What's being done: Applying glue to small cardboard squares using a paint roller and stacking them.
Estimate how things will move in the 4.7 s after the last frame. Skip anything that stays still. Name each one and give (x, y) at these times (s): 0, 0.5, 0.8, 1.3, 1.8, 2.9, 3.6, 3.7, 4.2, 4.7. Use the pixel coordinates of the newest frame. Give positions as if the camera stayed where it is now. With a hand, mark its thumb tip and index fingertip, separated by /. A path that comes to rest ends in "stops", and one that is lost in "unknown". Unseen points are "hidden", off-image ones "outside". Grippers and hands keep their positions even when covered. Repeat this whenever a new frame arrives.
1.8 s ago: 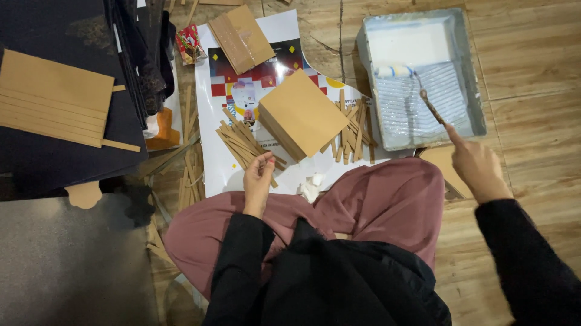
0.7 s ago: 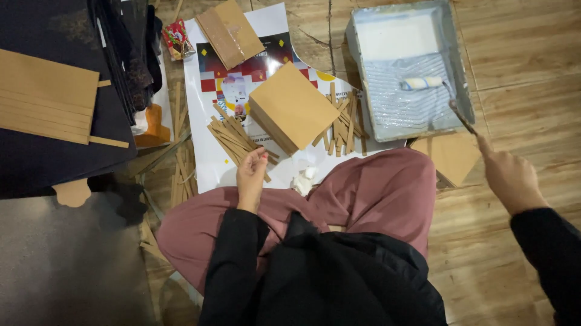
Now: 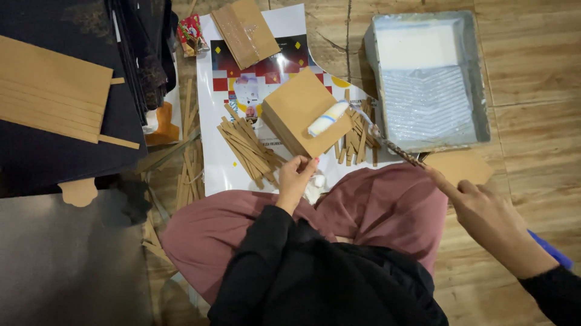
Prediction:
paint roller with blue handle: (409, 158) (396, 144) (406, 152) (408, 154) (391, 155) (351, 127) (387, 168) (401, 184) (387, 180) (416, 193)
left hand: (317, 159)/(314, 170) (317, 160)/(315, 168) (317, 161)/(315, 168) (316, 162)/(314, 168) (314, 163)/(314, 169) (260, 167)/(259, 160) (256, 166)/(255, 159) (257, 166)/(257, 161) (253, 167)/(255, 162) (250, 168)/(255, 160)
right hand: (471, 204)/(432, 170) (459, 191)/(416, 155) (465, 200)/(430, 166) (476, 206)/(436, 172) (456, 200)/(418, 168) (422, 164)/(376, 137) (453, 214)/(413, 184) (467, 229)/(427, 200) (452, 223)/(410, 194) (491, 251)/(446, 211)

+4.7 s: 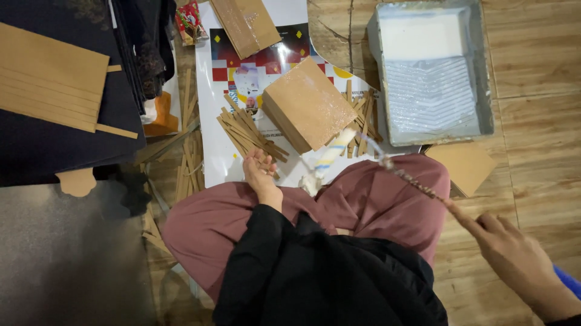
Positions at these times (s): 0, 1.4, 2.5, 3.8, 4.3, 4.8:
paint roller with blue handle: (419, 186) (450, 130) (448, 125) stops
small brown cardboard square: (310, 103) (313, 102) (313, 103) (343, 57) (341, 53) (369, 10)
left hand: (251, 160)/(255, 152) (316, 153)/(302, 136) (300, 149)/(293, 133) (271, 150)/(271, 141) (280, 152)/(281, 143) (285, 153)/(285, 143)
right hand: (494, 244)/(449, 204) (456, 159)/(476, 140) (359, 120)/(356, 115) (413, 16)/(406, 5) (336, 79)/(366, 68) (393, 37)/(395, 27)

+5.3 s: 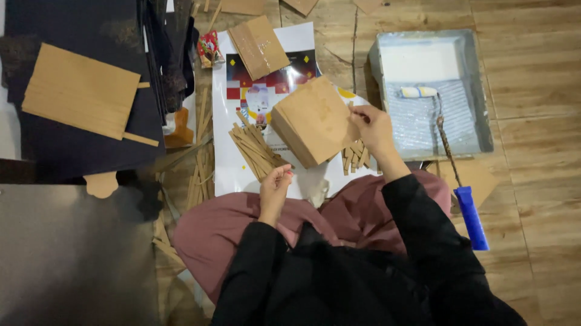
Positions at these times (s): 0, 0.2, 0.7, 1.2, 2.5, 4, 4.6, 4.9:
paint roller with blue handle: (447, 147) (447, 147) (448, 150) (453, 148) (403, 172) (411, 185) (370, 162) (344, 137)
left hand: (289, 177)/(290, 167) (291, 177)/(293, 168) (321, 166)/(320, 174) (326, 162)/(331, 170) (319, 169)/(321, 173) (318, 168)/(320, 171) (292, 180)/(293, 175) (279, 182)/(278, 175)
right hand: (356, 117)/(354, 109) (407, 122)/(406, 115) (450, 182)/(465, 179) (467, 183)/(464, 158) (443, 212)/(423, 182) (450, 229)/(431, 198) (419, 206)/(394, 177) (387, 175)/(364, 151)

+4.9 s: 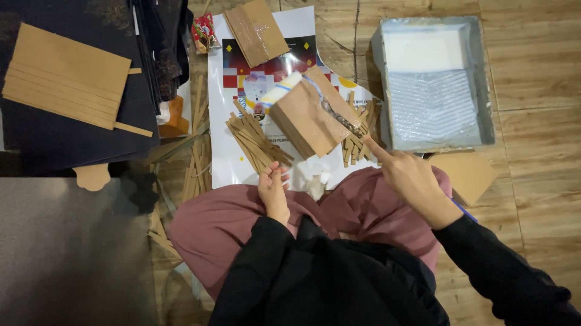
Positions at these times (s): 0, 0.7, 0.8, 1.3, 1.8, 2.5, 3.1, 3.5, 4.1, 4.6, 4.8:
paint roller with blue handle: (347, 124) (386, 176) (393, 186) (411, 170) (380, 126) (468, 137) (451, 131) stops
small brown cardboard square: (318, 111) (318, 111) (318, 111) (318, 111) (318, 111) (318, 111) (317, 108) (320, 120) (334, 42) (327, 30) (327, 33)
left hand: (278, 171)/(276, 164) (268, 170)/(268, 164) (267, 171)/(267, 165) (268, 169)/(268, 163) (269, 170)/(269, 165) (299, 153)/(299, 147) (317, 154)/(310, 150) (309, 163)/(305, 158) (300, 125)/(294, 108) (250, 126)/(250, 117) (245, 123)/(246, 118)
right hand: (391, 164)/(367, 139) (432, 227)/(407, 193) (433, 235)/(415, 202) (450, 212)/(432, 182) (424, 169)/(401, 141) (486, 173)/(489, 143) (391, 132)/(386, 124) (364, 139)/(362, 135) (379, 70)/(378, 69) (326, 50)/(325, 45) (295, 49)/(294, 44)

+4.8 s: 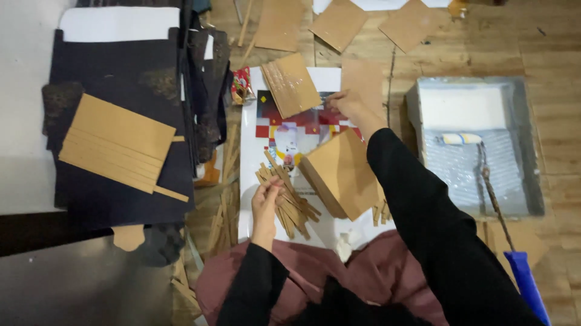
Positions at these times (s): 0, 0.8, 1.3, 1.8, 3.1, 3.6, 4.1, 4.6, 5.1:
paint roller with blue handle: (494, 199) (494, 199) (494, 199) (494, 199) (498, 204) (508, 213) (489, 192) (561, 273) (521, 188)
small bunch of cardboard squares with strips: (290, 85) (286, 87) (286, 88) outside hidden hidden hidden hidden hidden
left hand: (276, 185)/(277, 178) (282, 180)/(285, 173) (282, 179)/(285, 173) (283, 176)/(286, 171) (297, 214)/(295, 222) (293, 216)/(299, 212) (284, 213)/(296, 211) (292, 214)/(300, 211) (289, 214)/(297, 211)
right hand: (329, 105)/(327, 99) (309, 101)/(315, 96) (317, 100)/(315, 96) outside (507, 246)/(521, 255) (530, 259)/(521, 237) (514, 242)/(504, 212) outside (560, 238)/(538, 207)

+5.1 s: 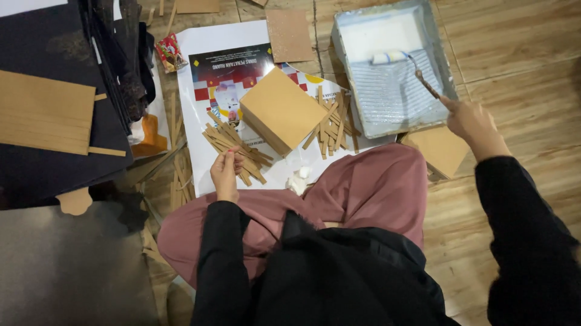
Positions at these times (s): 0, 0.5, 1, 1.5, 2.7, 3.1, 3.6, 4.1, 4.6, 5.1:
paint roller with blue handle: (429, 88) (451, 145) (374, 140) (356, 139) (314, 117) (384, 172) (354, 117) (371, 130) (330, 93) (381, 145)
left hand: (230, 151)/(238, 149) (252, 149)/(252, 147) (253, 148)/(257, 146) (241, 145)/(248, 142) (220, 150)/(227, 145) (221, 146)/(230, 142) (222, 147)/(230, 143) (223, 146)/(231, 144) (221, 150)/(228, 147) (226, 146)/(233, 143)
right hand: (459, 117)/(442, 97) (480, 177)/(470, 147) (400, 163)/(387, 140) (398, 165)/(372, 144) (359, 145)/(335, 128) (426, 204)/(404, 180) (388, 140)/(369, 120) (410, 159)/(388, 139) (371, 122)/(346, 102) (419, 177)/(398, 154)

